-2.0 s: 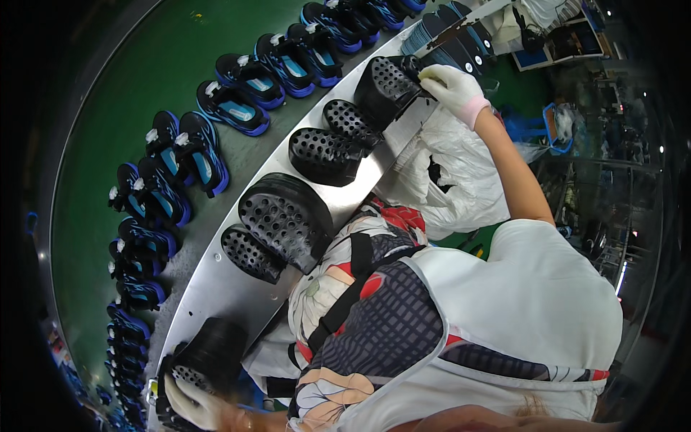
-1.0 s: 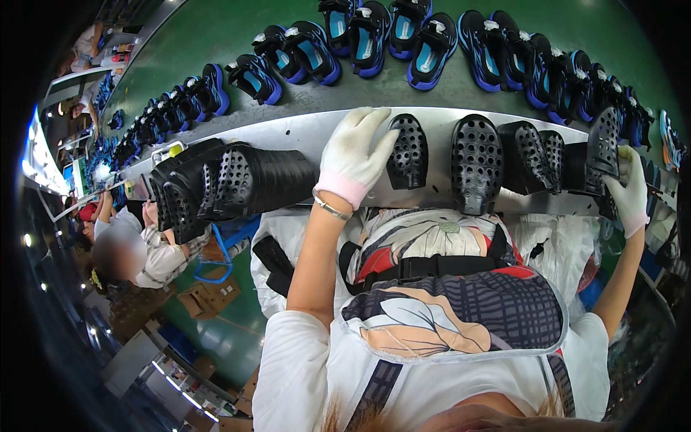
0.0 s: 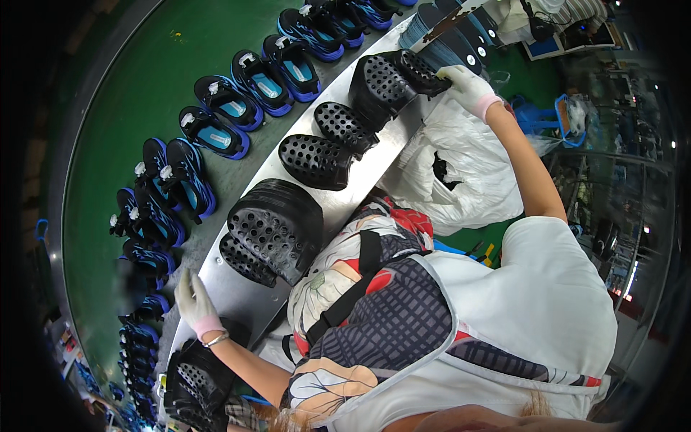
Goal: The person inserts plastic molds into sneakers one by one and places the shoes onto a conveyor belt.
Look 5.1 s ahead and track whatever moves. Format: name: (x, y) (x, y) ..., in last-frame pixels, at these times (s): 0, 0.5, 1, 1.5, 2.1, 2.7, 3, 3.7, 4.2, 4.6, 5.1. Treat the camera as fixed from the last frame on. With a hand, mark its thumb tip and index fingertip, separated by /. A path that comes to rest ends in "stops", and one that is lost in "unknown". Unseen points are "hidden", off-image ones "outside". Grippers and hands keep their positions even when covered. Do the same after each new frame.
black perforated plastic mold: (421, 72) (443, 73) (194, 219) (168, 259) (194, 212) (227, 201) (220, 206) (192, 259) (191, 390) (191, 375) (197, 369)
black and blue sneaker: (147, 288) (147, 288) (147, 288) (147, 288) (143, 299) (139, 287) (141, 288) (132, 253) (135, 261) (137, 268) (139, 275)
left hand: (193, 277)/(185, 269) (201, 255)/(193, 247) (162, 218)/(189, 184) (142, 258)/(158, 240) (144, 272)/(147, 298) (147, 281)/(148, 291) (148, 280)/(146, 287) (135, 232)/(139, 245) (189, 408)/(177, 392) (197, 401)/(189, 398) (193, 380)/(188, 376)
right hand: (453, 89)/(441, 74) (475, 91)/(466, 79) (234, 209)/(207, 204) (182, 267)/(176, 240) (191, 170)/(190, 201) (223, 179)/(236, 203) (213, 196)/(228, 212) (195, 279)/(205, 258) (207, 366)/(192, 354) (216, 382)/(208, 387) (355, 88)/(351, 78)

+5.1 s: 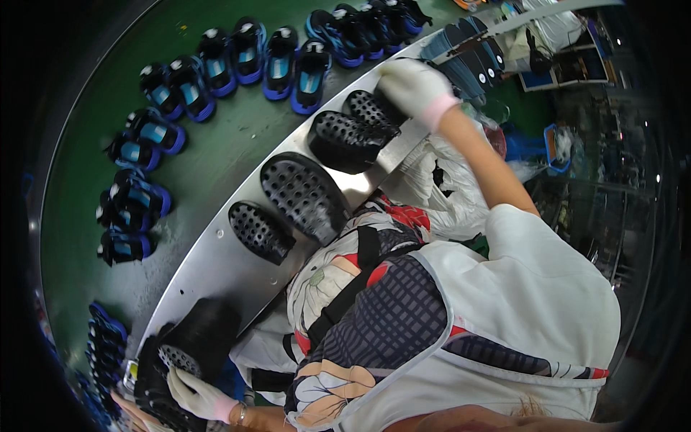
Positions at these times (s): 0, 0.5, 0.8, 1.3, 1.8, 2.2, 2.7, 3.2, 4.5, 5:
black perforated plastic mold: hidden (430, 77) (431, 79) (382, 89) (217, 237) (201, 248) (198, 244) (148, 251) (111, 263) (118, 283)
black and blue sneaker: (125, 247) (125, 247) (125, 247) (125, 247) (125, 247) (125, 247) (125, 247) (125, 247) (125, 247) (128, 268)
left hand: (177, 373)/(170, 369) (172, 323)/(162, 313) (177, 310)/(168, 299) (184, 262)/(183, 240) (167, 276)/(172, 236) (160, 285)/(155, 247) (149, 284)/(146, 244) (132, 261)/(131, 234) (134, 285)/(121, 300) (141, 261)/(136, 269)
right hand: (384, 79)/(380, 71) (456, 95)/(448, 85) (456, 96)/(448, 89) (424, 100)/(409, 75) (263, 235)/(235, 199) (237, 252)/(218, 206) (255, 260)/(226, 213) (169, 257)/(157, 230) (118, 264)/(118, 244) (111, 283)/(117, 264)

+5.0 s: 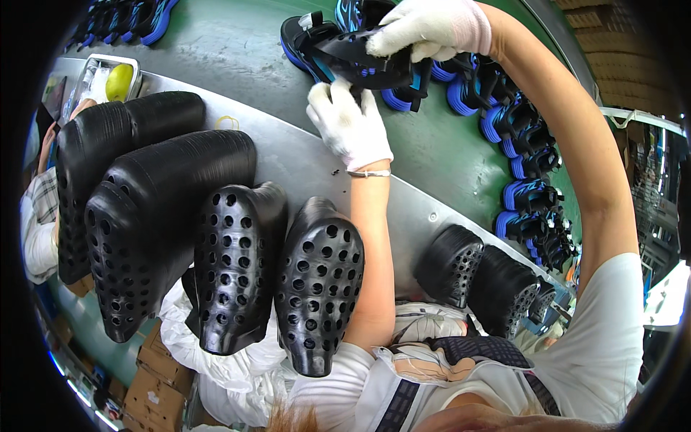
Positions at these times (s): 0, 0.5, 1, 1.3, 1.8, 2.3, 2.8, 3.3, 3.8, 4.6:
black perforated plastic mold: (362, 59) (319, 34) hidden hidden hidden hidden hidden hidden hidden hidden
black and blue sneaker: (311, 49) (302, 46) (292, 47) (274, 44) (257, 11) (218, 18) stops
black and blue sneaker: (383, 35) (383, 35) (383, 35) (383, 35) (383, 35) (383, 35) (383, 35) (383, 35) (383, 35) (455, 100)
black and blue sneaker: (414, 67) (414, 67) (414, 67) (414, 67) (414, 67) (414, 67) (414, 67) (414, 67) (414, 67) (461, 131)
black and blue sneaker: (382, 12) (382, 12) (382, 12) (382, 12) (382, 12) outside outside (461, 68) (482, 123) (482, 123)
black and blue sneaker: (409, 43) (409, 43) (409, 43) (409, 43) (409, 43) (376, 29) (375, 23) (450, 116) (495, 157) (495, 157)
black and blue sneaker: (501, 162) (501, 162) (501, 162) (501, 162) (501, 162) (501, 162) (489, 154) (535, 199) (560, 223) (560, 223)
black and blue sneaker: (489, 201) (489, 201) (489, 201) (489, 201) (489, 201) (485, 192) (484, 188) (533, 219) (545, 236) hidden
left hand: (365, 92)/(351, 82) (351, 100)/(335, 77) (339, 89)/(319, 73) (317, 84)/(304, 85) (321, 26)/outside (402, 21)/(382, 8) (394, 8)/outside (469, 110)/(472, 91) (500, 79)/(490, 70) (465, 140)/(448, 119)
right hand: (376, 49)/(397, 64) (322, 53)/(317, 42) (322, 63)/(316, 57) (313, 72)/(311, 67) (503, 184)/(504, 182) (496, 190)/(496, 201) (505, 182)/(503, 181) (545, 222)/(545, 217) (554, 239)/(556, 237) (521, 305)/(522, 299)

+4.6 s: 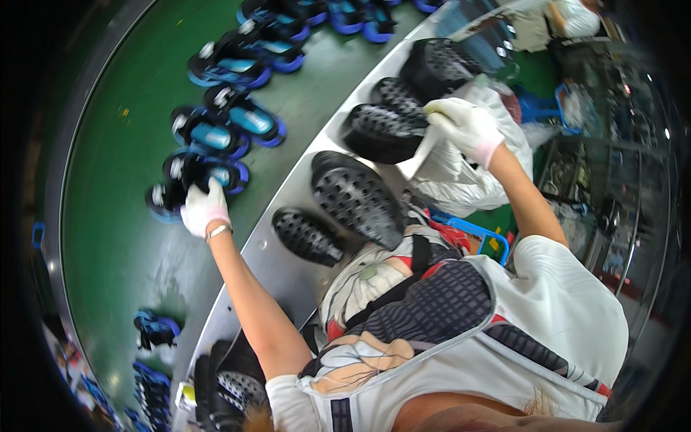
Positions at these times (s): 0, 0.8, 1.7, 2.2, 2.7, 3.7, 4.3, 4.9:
black perforated plastic mold: (445, 59) (450, 62) (231, 259) (181, 232) (180, 238) (231, 217) (475, 68) (462, 60)
black and blue sneaker: (175, 201) (185, 215) (185, 215) (180, 215) (180, 220) (183, 211) (173, 246) (169, 264)
black and blue sneaker: (207, 173) (190, 191) stops
left hand: (211, 178)/(198, 187) (231, 245)/(216, 239) (185, 272)/(204, 244) (215, 234)/(205, 234) (215, 237)/(205, 237) (169, 220)/(159, 225) (199, 241)/(181, 239) (222, 263)/(207, 259)
right hand: (435, 119)/(431, 110) (460, 88)/(453, 63) (248, 265)/(254, 233) (202, 226)/(201, 214) (187, 236)/(194, 215) (247, 213)/(263, 180) (483, 86)/(495, 82) (482, 76)/(475, 63)

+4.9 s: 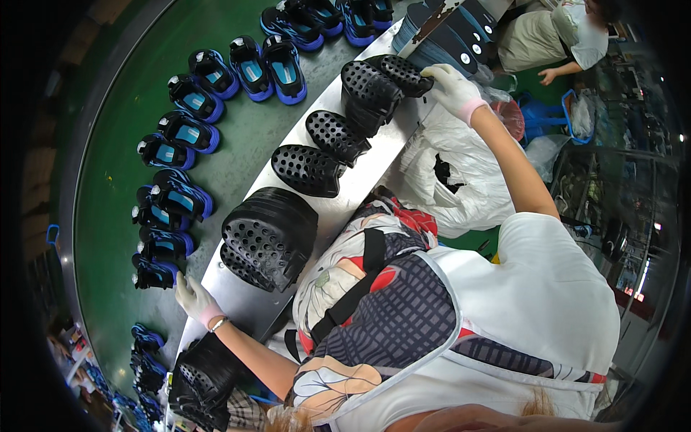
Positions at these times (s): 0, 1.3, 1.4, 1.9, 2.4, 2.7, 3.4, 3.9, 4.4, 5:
black perforated plastic mold: (404, 75) (169, 289) (165, 280) (162, 261) (158, 248) (160, 243) hidden hidden hidden hidden
black perforated plastic mold: hidden hidden hidden hidden hidden hidden (341, 95) (369, 83) (377, 80) (187, 281)
black and blue sneaker: (157, 272) (157, 272) (157, 272) (157, 272) (157, 272) (157, 272) (149, 294) (146, 312) stops
black and blue sneaker: (165, 244) (165, 244) (165, 244) (156, 246) (158, 240) (161, 241) (153, 271) (148, 291) stops
left hand: (189, 278)/(179, 273) (167, 290)/(166, 275) (163, 283)/(163, 270) (183, 260)/(174, 261) (183, 247)/(185, 246) (190, 245)/(193, 244) (164, 279)/(155, 282) (196, 274)/(188, 271) (204, 282)/(198, 278) (151, 282)/(165, 259)
right hand: (436, 88)/(426, 74) (181, 295)/(183, 268) (178, 292)/(185, 267) (163, 260)/(169, 239) (171, 252)/(169, 246) (167, 249)/(168, 243) (296, 48)/(300, 41) (398, 101)/(380, 72) (403, 95)/(399, 73) (194, 285)/(181, 259)

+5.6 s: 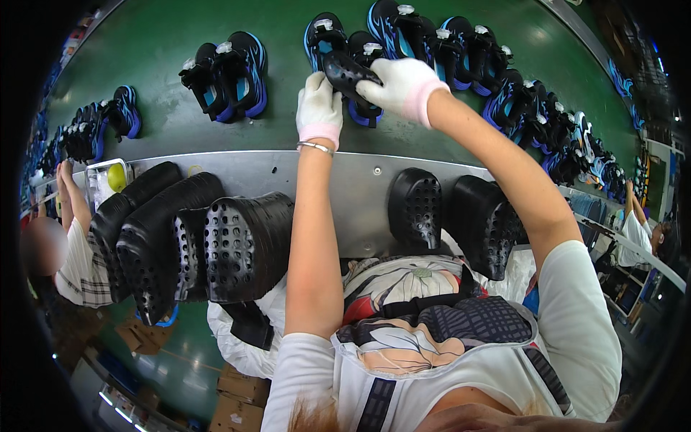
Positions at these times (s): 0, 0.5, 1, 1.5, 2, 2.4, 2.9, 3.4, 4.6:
black perforated plastic mold: (350, 76) (322, 58) (320, 61) (310, 50) hidden hidden hidden hidden hidden
black perforated plastic mold: hidden hidden hidden hidden hidden (588, 207) (565, 222) (574, 227) (323, 113)
black and blue sneaker: (326, 45) (316, 50) (307, 55) (300, 54) (294, 56) (270, 61) (249, 76) stops
left hand: (338, 92)/(333, 81) (343, 93)/(337, 82) (339, 93)/(333, 85) (347, 93)/(335, 86) (329, 90)/(322, 92) (294, 90)/(283, 82) (311, 132)/(300, 118) (321, 152)/(309, 139) (317, 95)/(334, 103)
right hand: (364, 87)/(383, 88) (328, 68)/(343, 68) (330, 64)/(341, 61) (321, 65)/(318, 58) (302, 70)/(301, 62) (485, 110)/(471, 91) (560, 244)/(562, 234) (567, 245)/(574, 234) (340, 128)/(368, 124)

